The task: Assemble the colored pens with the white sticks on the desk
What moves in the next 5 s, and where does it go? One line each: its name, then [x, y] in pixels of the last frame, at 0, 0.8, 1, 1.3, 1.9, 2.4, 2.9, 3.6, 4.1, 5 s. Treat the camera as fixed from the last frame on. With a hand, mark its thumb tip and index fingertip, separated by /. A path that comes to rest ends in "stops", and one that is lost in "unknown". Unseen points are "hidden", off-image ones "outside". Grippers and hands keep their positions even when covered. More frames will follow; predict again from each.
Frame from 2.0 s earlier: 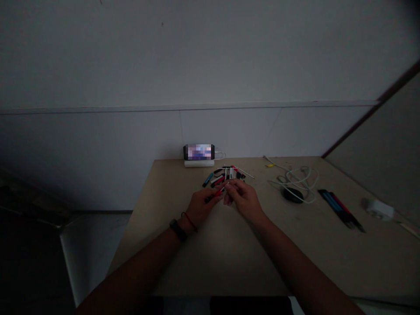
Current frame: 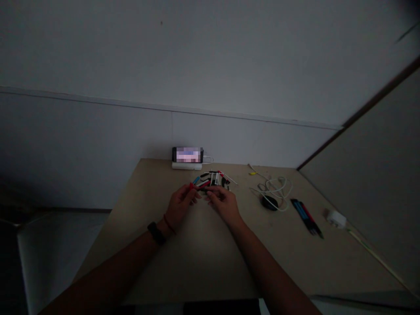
red pen body with white refill: [191, 186] [199, 198] [199, 198] [200, 199] [201, 201] [202, 200] [200, 200] [196, 196] [186, 189] [181, 186]
black pen grip section: hidden [229, 185] [230, 187] [229, 187] [218, 191] [218, 191] [218, 189] [228, 182] hidden hidden
left hand: [196, 190]/[198, 191] [206, 201]/[208, 200] [206, 202]/[209, 200] [205, 202]/[208, 200] [206, 203]/[209, 200] [206, 203]/[209, 201] [204, 202]/[210, 193] [199, 196]/[204, 195] [188, 187]/[190, 190] [188, 184]/[187, 187]
right hand: [207, 192]/[206, 191] [234, 183]/[232, 185] [238, 182]/[235, 185] [235, 183]/[233, 186] [218, 192]/[217, 192] [218, 192]/[217, 188] [221, 188]/[219, 182] [231, 181]/[230, 179] unknown

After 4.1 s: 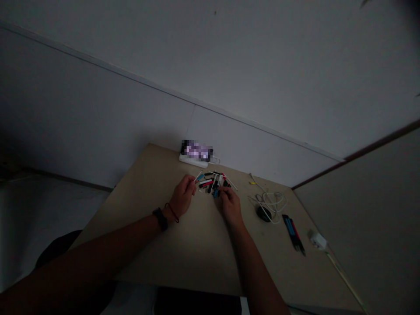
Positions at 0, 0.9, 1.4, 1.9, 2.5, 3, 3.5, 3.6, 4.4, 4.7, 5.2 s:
red pen body with white refill: [192, 183] [187, 179] [189, 180] [186, 183] [188, 184] [189, 185] [186, 184] [185, 184] [181, 181] stops
left hand: [195, 182]/[196, 186] [195, 178]/[192, 181] [195, 180]/[194, 184] [194, 181]/[190, 190] [199, 184]/[196, 186] [198, 183]/[192, 190] [193, 182]/[188, 190] [193, 181]/[188, 189] [191, 178]/[188, 182] stops

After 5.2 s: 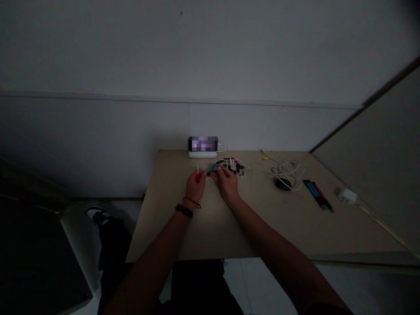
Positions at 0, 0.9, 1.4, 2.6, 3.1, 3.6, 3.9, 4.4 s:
red pen body with white refill: [198, 178] [199, 178] [198, 178] [206, 182] stops
black pen grip section: [217, 173] [213, 172] [209, 176] [219, 171] [214, 173] [210, 175] stops
left hand: [206, 172]/[206, 175] [207, 175]/[208, 175] [207, 173]/[207, 174] [212, 180]/[215, 184] [212, 182]/[215, 182] [212, 183]/[215, 178] [211, 182]/[214, 176] [209, 180]/[214, 183]
right hand: [217, 168]/[216, 167] [215, 168]/[212, 169] [210, 173]/[210, 176] [220, 166]/[219, 170] unknown

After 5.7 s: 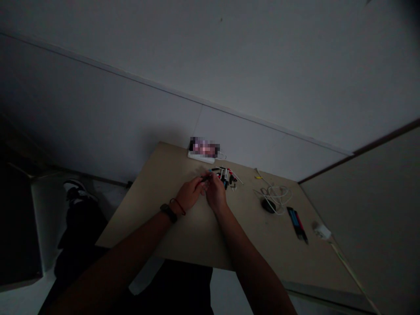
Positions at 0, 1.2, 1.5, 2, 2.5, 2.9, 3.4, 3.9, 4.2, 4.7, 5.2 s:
left hand: [204, 185]/[206, 187] [202, 184]/[206, 185] [203, 185]/[207, 183] [203, 185]/[205, 180] [204, 187]/[206, 182] [204, 187]/[206, 181] [204, 187]/[204, 181] [204, 185]/[201, 179] [204, 185]/[202, 181] stops

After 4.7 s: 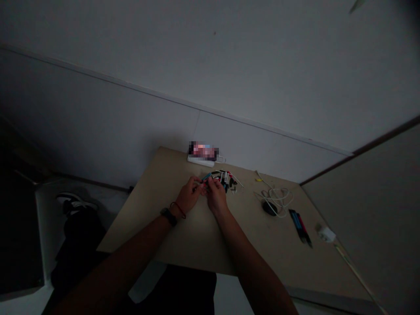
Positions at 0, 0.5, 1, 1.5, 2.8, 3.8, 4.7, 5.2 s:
red pen body with white refill: [199, 185] [199, 185] [199, 186] [199, 185] [198, 185] [186, 177] [190, 178] [196, 183]
black pen grip section: [205, 181] [204, 181] [204, 182] [205, 181] [204, 181] [192, 170] [196, 171] [206, 178]
left hand: [203, 185]/[202, 184] [204, 186]/[203, 186] [205, 186]/[203, 187] [203, 185]/[202, 186] [204, 186]/[203, 184] [191, 176]/[191, 175] [194, 178]/[193, 176] [203, 186]/[202, 183]
right hand: [209, 178]/[209, 183] [208, 179]/[210, 184] [209, 178]/[209, 184] [208, 180]/[206, 179] [207, 181]/[208, 184] [218, 183]/[219, 186] [216, 188]/[216, 188] [219, 176]/[219, 176]

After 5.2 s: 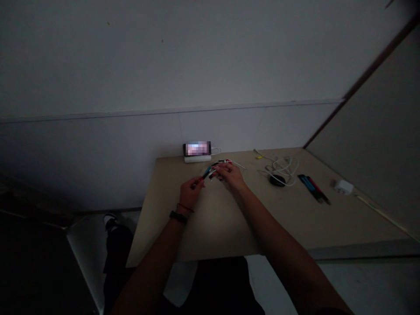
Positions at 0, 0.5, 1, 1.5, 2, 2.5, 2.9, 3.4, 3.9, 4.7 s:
right hand: [215, 168]/[216, 168] [214, 169]/[215, 169] [214, 169]/[216, 170] [211, 171]/[212, 171] stops

